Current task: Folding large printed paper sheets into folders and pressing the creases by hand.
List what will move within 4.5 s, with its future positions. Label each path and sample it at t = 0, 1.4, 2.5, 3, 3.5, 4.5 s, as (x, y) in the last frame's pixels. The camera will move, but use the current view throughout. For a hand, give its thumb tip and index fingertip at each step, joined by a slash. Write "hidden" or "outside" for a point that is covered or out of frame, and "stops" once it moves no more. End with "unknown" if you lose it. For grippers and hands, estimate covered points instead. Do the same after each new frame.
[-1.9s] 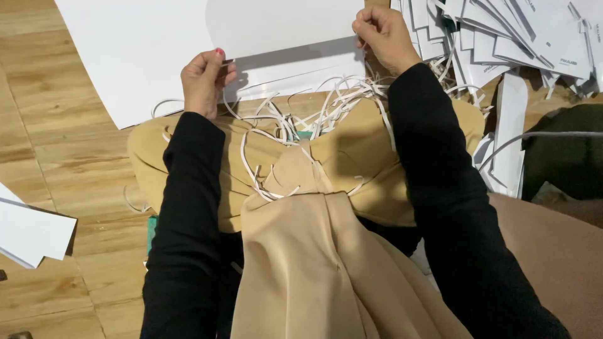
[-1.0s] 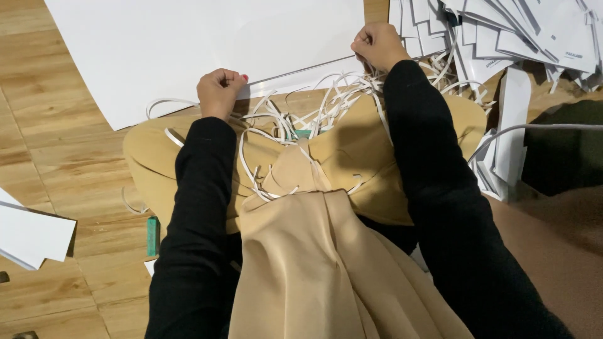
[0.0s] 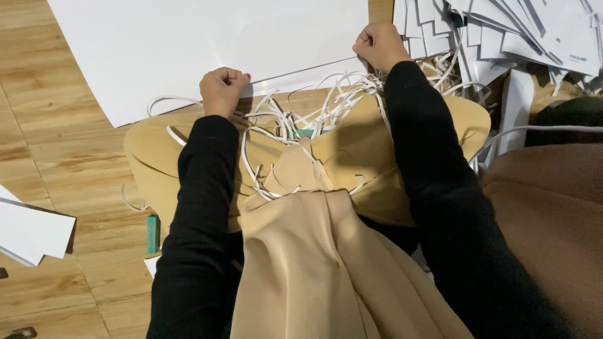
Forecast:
left hand: (246, 77)/(243, 81) (247, 78)/(245, 83) (246, 79)/(245, 84) (245, 79)/(242, 86) (246, 80)/(243, 85) (243, 76)/(236, 43)
right hand: (359, 47)/(360, 46) (358, 50)/(360, 47) (358, 50)/(360, 48) (357, 50)/(360, 49) (357, 51)/(360, 50) (358, 49)/(353, 18)

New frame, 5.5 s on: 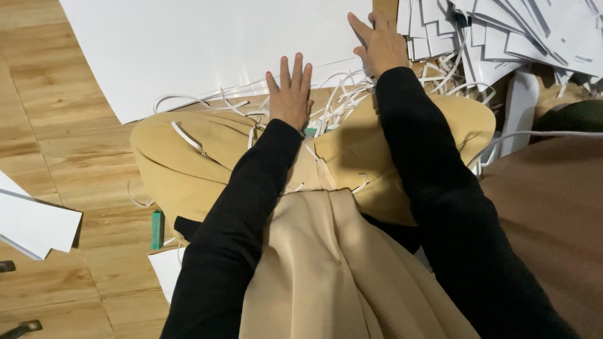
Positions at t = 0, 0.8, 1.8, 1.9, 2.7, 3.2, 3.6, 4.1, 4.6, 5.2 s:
large white printed folder sheet: (264, 36) (242, 45) stops
small green block: (310, 132) (310, 132) (299, 134) (303, 136) (322, 114) (311, 69) (277, 73) (328, 58) (259, 88) (355, 55)
left hand: (312, 99)/(307, 63) (287, 103)/(266, 73) (245, 88)/(248, 82) (244, 88)/(249, 80) (237, 80)/(247, 80) (241, 80)/(245, 80) (246, 84)/(243, 82) (246, 83)/(243, 83) (242, 75)/(239, 82) (256, 79)/(244, 82)
right hand: (360, 48)/(353, 17) (324, 94)/(319, 62) (307, 133)/(302, 130) (312, 134)/(304, 131) (334, 129)/(313, 92) (308, 76)/(310, 60) (286, 80)/(285, 73) (330, 68)/(334, 60) (266, 97)/(266, 87) (359, 63)/(364, 58)

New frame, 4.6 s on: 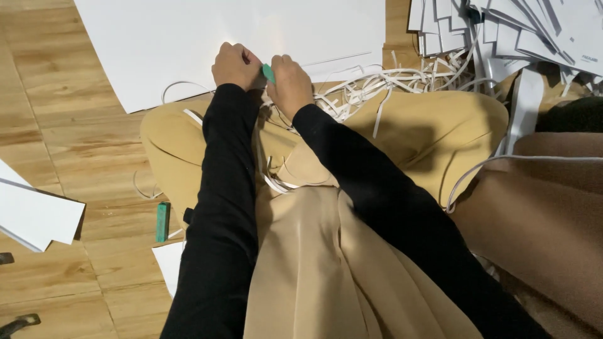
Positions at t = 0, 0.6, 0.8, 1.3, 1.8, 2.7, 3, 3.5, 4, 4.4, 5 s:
large white printed folder sheet: (256, 31) (256, 31) (256, 31) (256, 31) (256, 31) (256, 31) (256, 31) (240, 27) (228, 19) (257, 13) (244, 11)
small green block: (269, 73) (364, 44) (367, 40) (363, 19) (362, 8) hidden hidden (301, 106) stops
left hand: (251, 61)/(248, 68) (264, 66)/(253, 68) (279, 65)/(281, 32) (320, 82)/(332, 50) (320, 80)/(333, 52) (239, 78)/(255, 46) (232, 76)/(251, 37) (132, 88)/(121, 91) (51, 30)/(78, 21) outside (256, 9)/outside
right hand: (276, 82)/(276, 73) (367, 52)/(373, 48) (368, 50)/(374, 45) (368, 30)/(372, 16) (371, 18)/(374, 6) (281, 72)/(274, 69) (274, 85)/(268, 81) (317, 66)/(314, 55) (333, 64)/(349, 20) (333, 67)/(349, 21) outside

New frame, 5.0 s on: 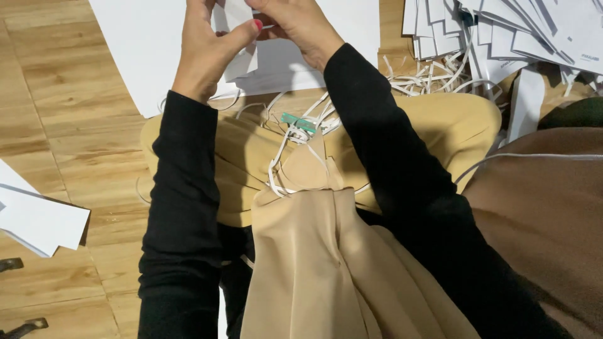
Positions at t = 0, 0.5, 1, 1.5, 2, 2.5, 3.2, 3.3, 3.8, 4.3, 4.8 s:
large white printed folder sheet: (240, 33) (238, 28) (234, 30) (235, 31) (257, 37) (297, 26) (296, 10) stops
left hand: (253, 29)/outside (250, 44)/outside (248, 62)/outside (224, 70)/outside (103, 85)/(81, 24) (294, 31)/outside (294, 55)/(259, 21) (287, 55)/(250, 23) (274, 53)/(248, 20) outside outside
right hand: (253, 6)/(245, 5) (255, 13)/(245, 5) (245, 19)/(232, 4) (244, 53)/(232, 4) (361, 25)/(363, 1) (372, 49)/(378, 29) (303, 49)/(319, 9) (295, 50)/(308, 10) (282, 61)/(282, 24) stops

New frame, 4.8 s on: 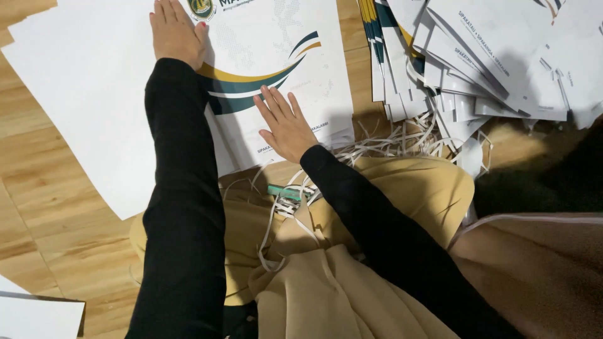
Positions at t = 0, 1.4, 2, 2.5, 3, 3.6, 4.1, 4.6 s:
large white printed folder sheet: (269, 75) (273, 95) (277, 96) stops
left hand: (201, 21)/outside (275, 185)/(238, 161) (281, 185)/(237, 161) (265, 177)/(234, 154) (239, 165)/(232, 140) (278, 160)/(260, 131) (284, 152)/(248, 130) (259, 146)/(215, 132)
right hand: (261, 129)/(258, 96) (255, 132)/(262, 99) (274, 144)/(279, 110) (341, 124)/(342, 123) (341, 122)/(342, 123) (338, 120)/(339, 118) (336, 126)/(337, 121) (334, 127)/(335, 122)

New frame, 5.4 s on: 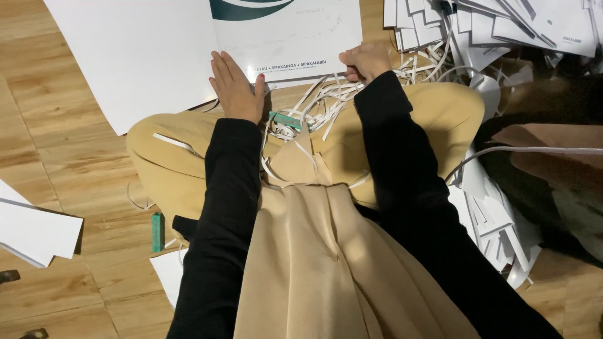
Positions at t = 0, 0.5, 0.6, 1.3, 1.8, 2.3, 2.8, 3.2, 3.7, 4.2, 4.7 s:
large white printed folder sheet: (287, 23) (270, 25) (268, 25) (259, 28) (257, 27) (268, 29) (260, 39) (238, 46) (256, 20) (239, 16) (240, 26)
left hand: (259, 77)/(223, 54) (293, 80)/(302, 85) (291, 74)/(297, 78) (283, 75)/(295, 77) (298, 75)/(302, 81) (295, 89)/(294, 97) (250, 119)/(252, 124) (214, 126)/(210, 132) (169, 60)/(182, 63) (241, 62)/(236, 67) (224, 64)/(225, 69)
right hand: (343, 55)/(345, 57) (333, 57)/(336, 61) (328, 61)/(331, 64) (321, 58)/(322, 62) (316, 63)/(322, 67) (322, 48)/(323, 54) (349, 23)/(346, 30) (358, 23)/(356, 31) (356, 31)/(361, 33) (323, 61)/(325, 63) (294, 79)/(297, 83)

